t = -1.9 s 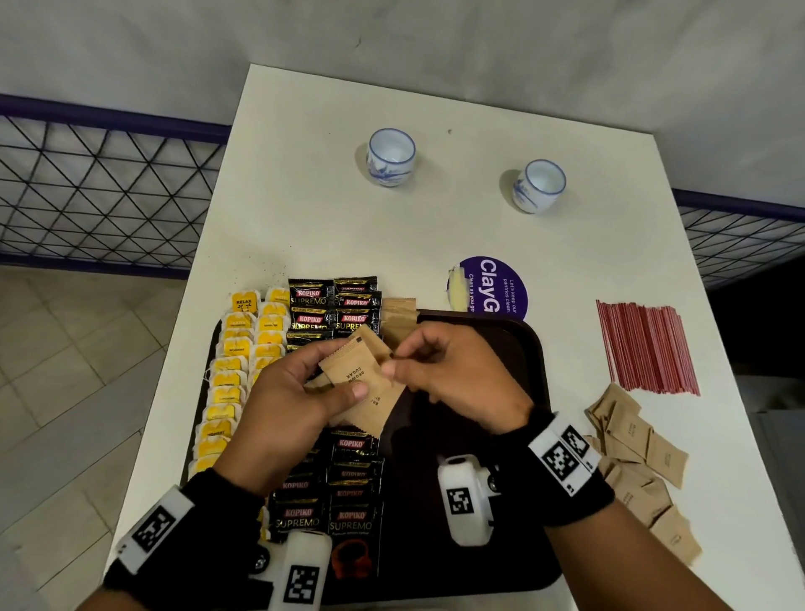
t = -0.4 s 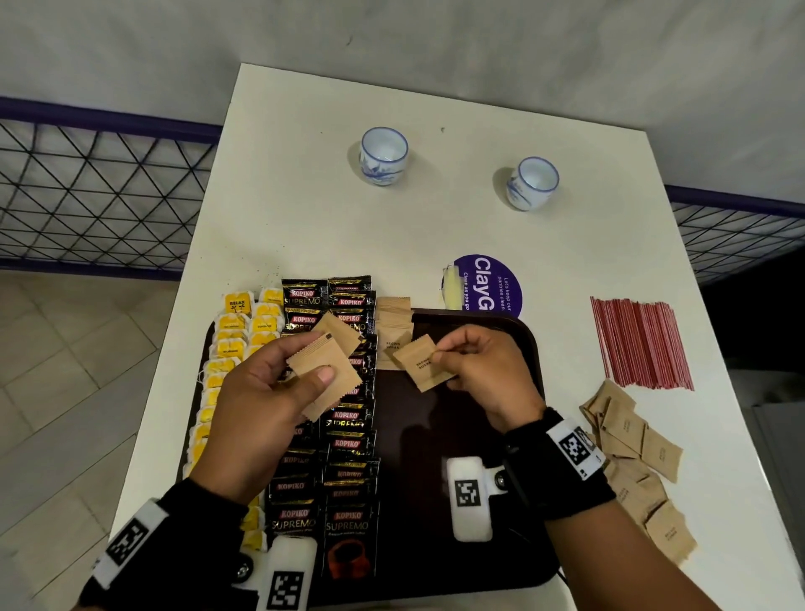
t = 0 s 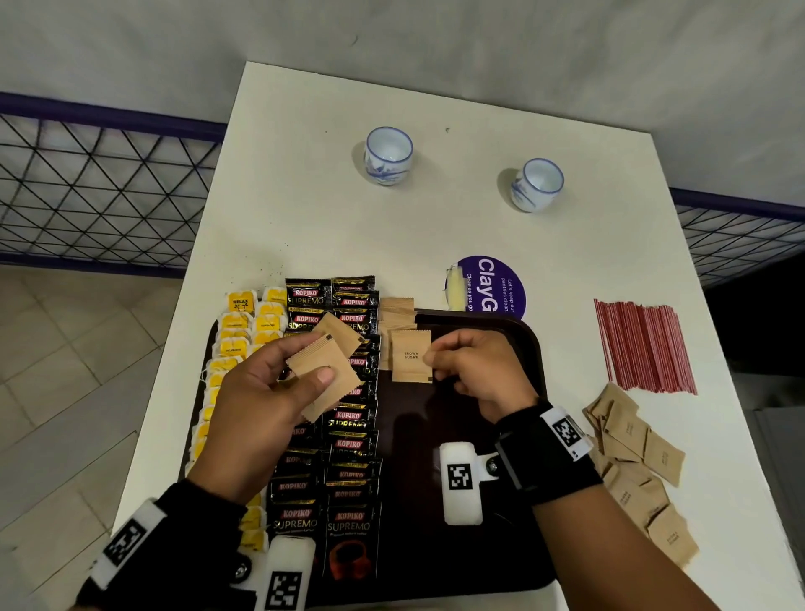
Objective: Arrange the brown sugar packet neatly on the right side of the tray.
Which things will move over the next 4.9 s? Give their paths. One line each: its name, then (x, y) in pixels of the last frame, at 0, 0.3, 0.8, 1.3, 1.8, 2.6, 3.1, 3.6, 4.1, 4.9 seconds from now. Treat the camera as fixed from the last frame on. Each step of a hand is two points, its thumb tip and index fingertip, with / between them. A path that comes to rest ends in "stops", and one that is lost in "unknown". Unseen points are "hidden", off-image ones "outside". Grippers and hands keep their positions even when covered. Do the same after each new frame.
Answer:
small stack of brown sugar packets: (323, 368) (326, 370) (330, 373) (337, 374) (355, 376) (342, 370) (339, 371) (341, 373) (345, 374) hidden
brown sugar packet: (411, 355) (400, 357) (397, 357) (396, 357) (396, 352) (398, 342) stops
brown sugar packet: hidden hidden hidden hidden (368, 357) (423, 359) (402, 376) (396, 372) (396, 372) (396, 355)
left hand: (328, 374)/(323, 336) (331, 376)/(323, 338) (334, 380)/(329, 343) (340, 379)/(335, 341) (356, 364)/(357, 336) (326, 392)/(341, 336) (327, 391)/(339, 339) (328, 392)/(342, 341) (330, 394)/(331, 333) (337, 400)/(368, 360)
right hand: (425, 357)/(430, 352) (415, 360)/(420, 356) (422, 360)/(417, 358) (423, 351)/(419, 353) (381, 370)/(391, 363) (440, 348)/(435, 347) (417, 357)/(416, 355) (412, 354)/(412, 347) (417, 343)/(419, 334) (429, 381)/(424, 379)

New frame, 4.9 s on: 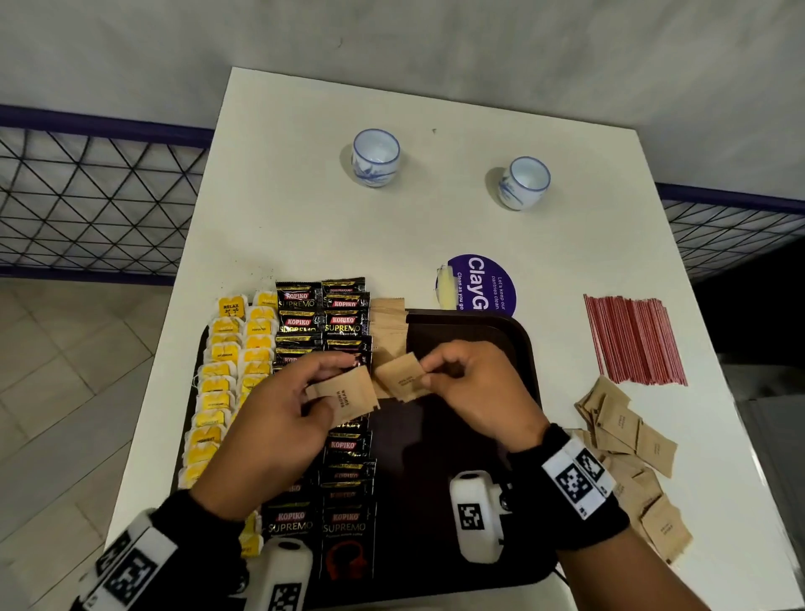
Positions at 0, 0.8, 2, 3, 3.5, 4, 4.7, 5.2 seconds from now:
brown sugar packet: (404, 377) (388, 384) (387, 365) (387, 365) hidden hidden hidden hidden
brown sugar packet: (346, 396) (338, 402) (379, 410) (390, 400) stops
left hand: (330, 402)/(358, 361) (323, 408)/(346, 372) (380, 402)/(379, 361) (343, 412)/(346, 384) (448, 422)/(461, 399) (606, 420)/(602, 389) (617, 425)/(605, 385) (607, 436)/(604, 401)
right hand: (421, 380)/(416, 378) (413, 394)/(410, 388) (388, 402)/(388, 399) (402, 391)/(411, 392) (574, 424)/(585, 415) (629, 508)/(665, 462) (629, 483)/(644, 436) (631, 470)/(638, 436)

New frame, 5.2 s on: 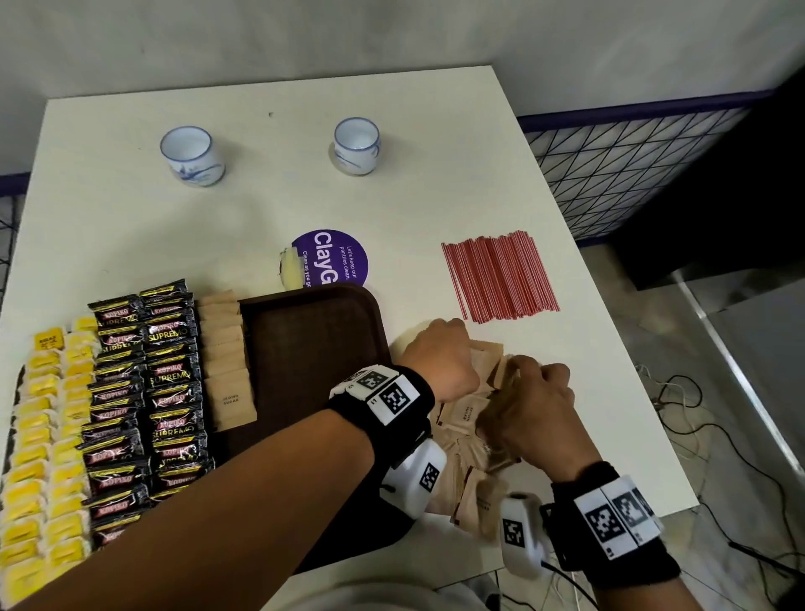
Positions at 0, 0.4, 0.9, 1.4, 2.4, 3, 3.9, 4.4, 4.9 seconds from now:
large bunch of brown sugar packets: (485, 375) (487, 376) (488, 371) (488, 351) (403, 315) (277, 353) (131, 407) (70, 430) (57, 451)
brown sugar packet: hidden hidden hidden hidden hidden hidden (168, 380) (245, 370) (225, 423)
left hand: (464, 380)/(466, 346) (467, 372)/(486, 338) (473, 373)/(492, 337) (486, 358)/(491, 318) (399, 298)/(402, 276) (252, 318)/(267, 302) (157, 414)/(164, 351) (106, 432)/(99, 377) (90, 451)/(83, 394)
right hand: (498, 408)/(505, 372) (482, 417)/(510, 380) (493, 402)/(497, 371) (513, 361)/(508, 336) (405, 313)/(412, 283) (292, 336)/(295, 305) (205, 375)/(211, 371) (281, 361)/(248, 338) (257, 404)/(246, 405)

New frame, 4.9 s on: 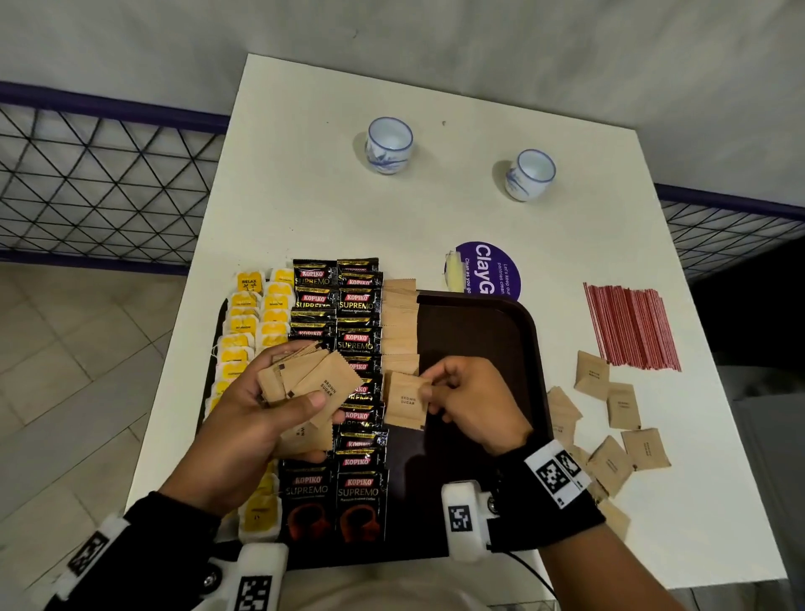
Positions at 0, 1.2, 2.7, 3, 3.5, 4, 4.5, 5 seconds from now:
large bunch of brown sugar packets: (307, 393) (333, 396) (331, 375) (318, 373) (316, 381) (319, 381) (350, 381) (324, 379)
brown sugar packet: hidden hidden (450, 380) hidden hidden hidden hidden (456, 413)
left hand: (321, 399)/(316, 345) (348, 406)/(343, 352) (335, 370)/(341, 334) (334, 373)/(329, 335) (321, 377)/(326, 340) (323, 377)/(326, 340) (360, 377)/(359, 343) (330, 377)/(331, 341)
right hand: (425, 390)/(420, 389) (414, 376)/(421, 369) (468, 372)/(463, 366) (453, 366)/(439, 368) (398, 418)/(380, 346) (393, 398)/(393, 340) (364, 407)/(367, 340) (447, 388)/(449, 387)

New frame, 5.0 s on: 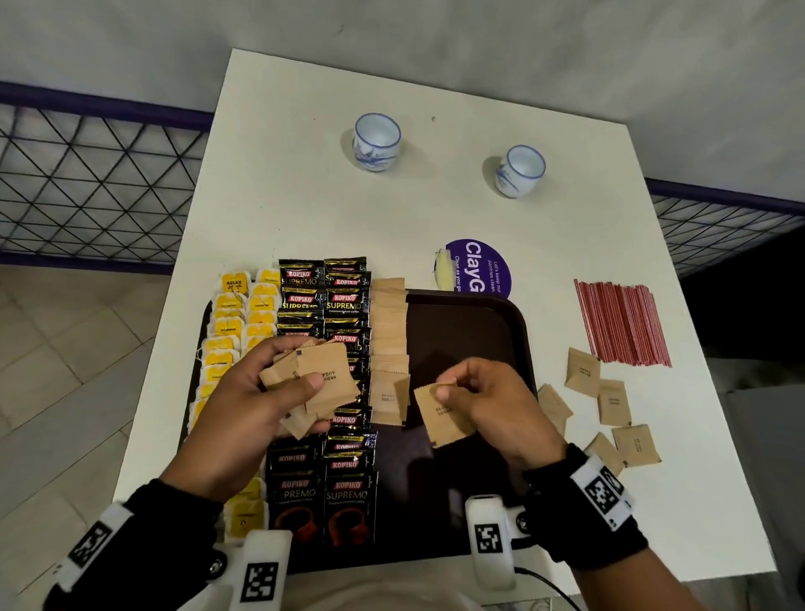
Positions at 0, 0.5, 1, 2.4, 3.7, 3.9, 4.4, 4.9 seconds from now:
large bunch of brown sugar packets: (309, 382) (303, 382) (305, 383) (345, 382) (319, 368) (316, 368) (315, 373) (319, 376)
brown sugar packet: (444, 413) (419, 415) (389, 426) (397, 401) (397, 401) (397, 401) (397, 401) hidden
brown sugar packet: hidden hidden hidden (380, 368) (430, 402) (424, 409) (398, 423) (394, 417)
left hand: (316, 379)/(317, 343) (309, 379)/(312, 342) (311, 382)/(312, 345) (367, 395)/(365, 353) (333, 360)/(325, 330) (329, 361)/(324, 331) (328, 368)/(321, 337) (332, 372)/(327, 343)
right hand: (435, 388)/(438, 387) (432, 404)/(429, 402) (394, 410)/(402, 411) (377, 380)/(383, 357) (437, 408)/(439, 409) (434, 419)/(434, 422) (414, 437)/(413, 435) (406, 416)/(413, 428)

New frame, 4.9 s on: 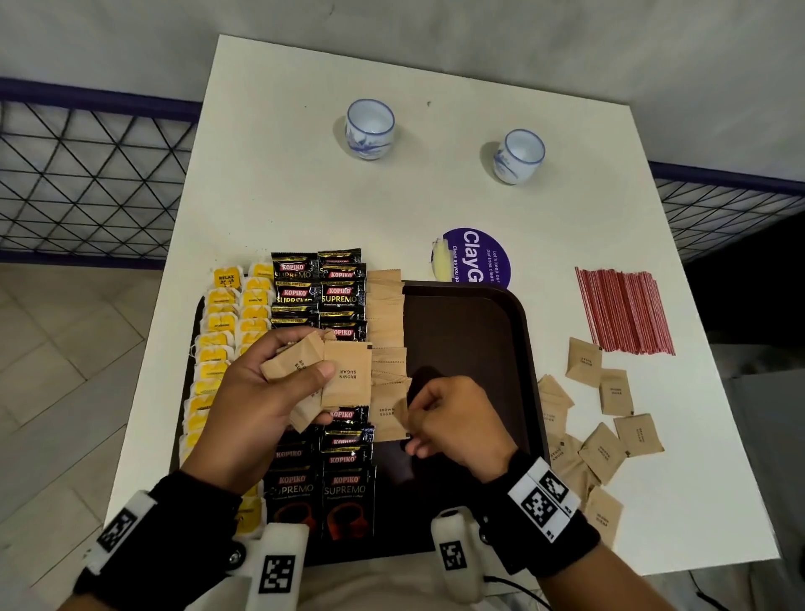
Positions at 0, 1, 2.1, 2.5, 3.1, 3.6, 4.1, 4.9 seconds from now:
large bunch of brown sugar packets: (313, 372) (291, 368) (358, 443) (361, 443) (353, 409) (367, 414) (330, 403) (333, 402)
brown sugar packet: (347, 373) (429, 436) (395, 441) (391, 448) stops
brown sugar packet: hidden hidden hidden hidden hidden (377, 381) (419, 432) (393, 451)
left hand: (327, 367)/(321, 338) (311, 364)/(305, 328) (381, 451)/(395, 419) (382, 455)/(396, 427) (368, 374)/(382, 371) (372, 412)/(386, 379) (331, 396)/(344, 360) (336, 397)/(348, 360)
right hand: (404, 410)/(410, 421) (434, 426)/(432, 417) (405, 398)/(418, 378) (404, 393)/(403, 380) (381, 401)/(384, 353) (382, 396)/(399, 376) (437, 411)/(426, 415) (394, 427)/(397, 427)

